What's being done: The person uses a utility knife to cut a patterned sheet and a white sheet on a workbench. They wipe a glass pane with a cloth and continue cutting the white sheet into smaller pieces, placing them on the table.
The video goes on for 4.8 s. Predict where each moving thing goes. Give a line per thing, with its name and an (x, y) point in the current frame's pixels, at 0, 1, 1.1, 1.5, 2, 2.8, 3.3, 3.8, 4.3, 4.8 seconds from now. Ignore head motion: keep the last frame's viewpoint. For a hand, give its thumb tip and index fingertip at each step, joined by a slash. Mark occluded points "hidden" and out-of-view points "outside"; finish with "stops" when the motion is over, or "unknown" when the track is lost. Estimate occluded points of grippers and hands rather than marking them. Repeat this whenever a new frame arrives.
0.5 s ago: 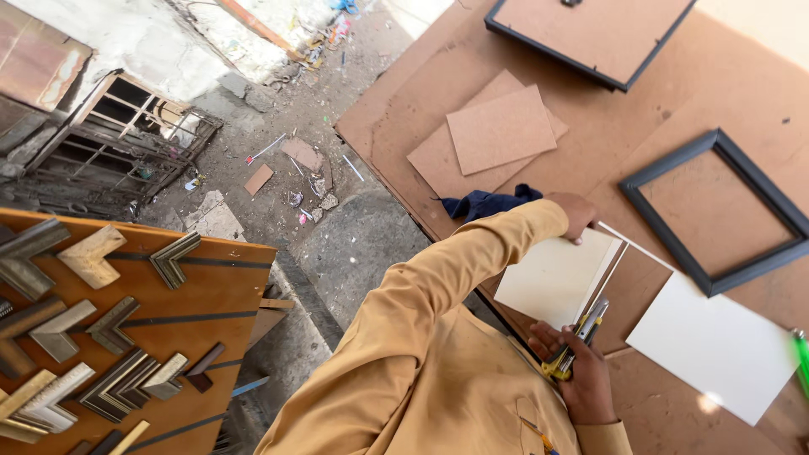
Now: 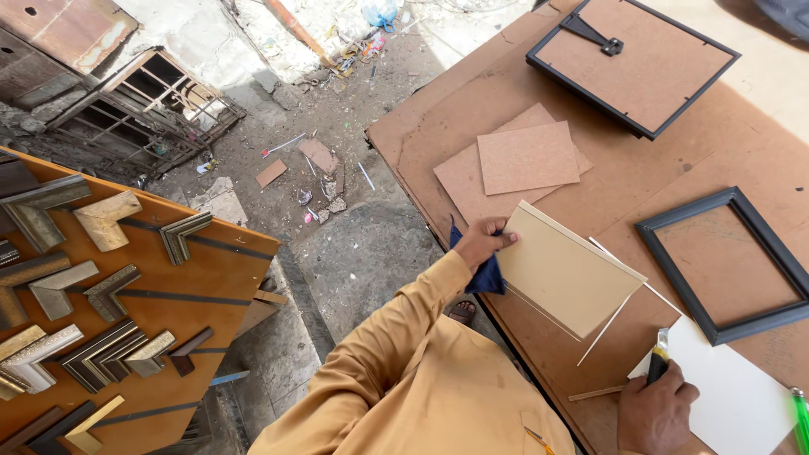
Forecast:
cream sheet stacked with glass pane: (569, 269) (639, 313) (639, 318) (636, 319) (634, 313) (628, 312) (639, 326) (609, 319) (612, 325) (612, 318)
yellow and black utility knife: (659, 360) (725, 392) (725, 392) (725, 392) (725, 392) (725, 392) (725, 392) (725, 392) (725, 392) (742, 411)
dark blue cloth: (480, 268) (480, 268) (480, 268) (480, 268) (480, 268) (480, 268) (518, 291) (511, 292) stops
left hand: (520, 238)/(525, 231) (620, 307)/(631, 279) (619, 306)/(628, 283) (614, 302)/(618, 290) (618, 300)/(625, 287) (616, 298)/(616, 286) (553, 226)/(552, 228) (571, 311)/(596, 285) (569, 336)/(625, 306) (588, 327)/(648, 326)
right hand: (638, 379)/(674, 373) (646, 335)/(666, 336) (648, 335)/(672, 334) (644, 338)/(674, 333) (645, 329)/(659, 332) (642, 328)/(656, 338) (673, 356)/(672, 356) (636, 356)/(638, 363) (640, 358)/(642, 381) (704, 441)/(752, 443)

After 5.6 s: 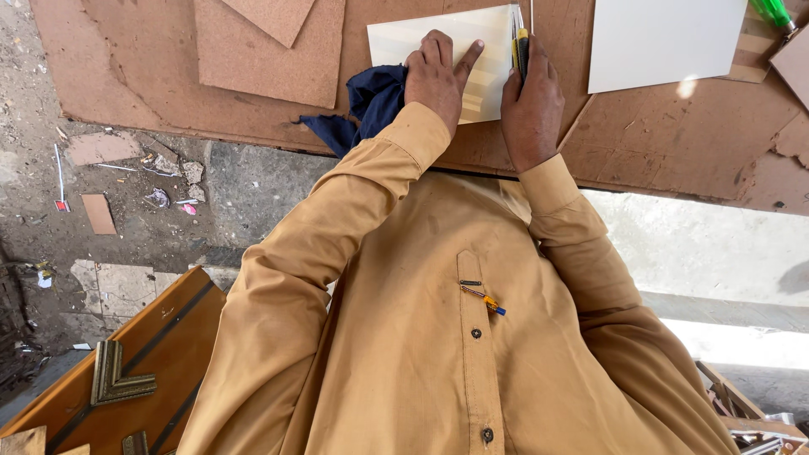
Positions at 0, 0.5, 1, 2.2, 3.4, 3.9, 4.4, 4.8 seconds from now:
cream sheet stacked with glass pane: (441, 68) (441, 70) (442, 71) (451, 68) hidden hidden (477, 79) (458, 69)
yellow and black utility knife: (521, 51) (522, 47) (523, 49) (536, 65) (527, 68) (525, 74) (534, 175) (577, 125)
right hand: (516, 74)/(537, 37) (518, 75)/(538, 36) (519, 70)/(539, 34) (531, 73)/(546, 46) (525, 68)/(527, 65) (524, 77)/(527, 69) (534, 181)/(544, 150) (568, 139)/(587, 114)

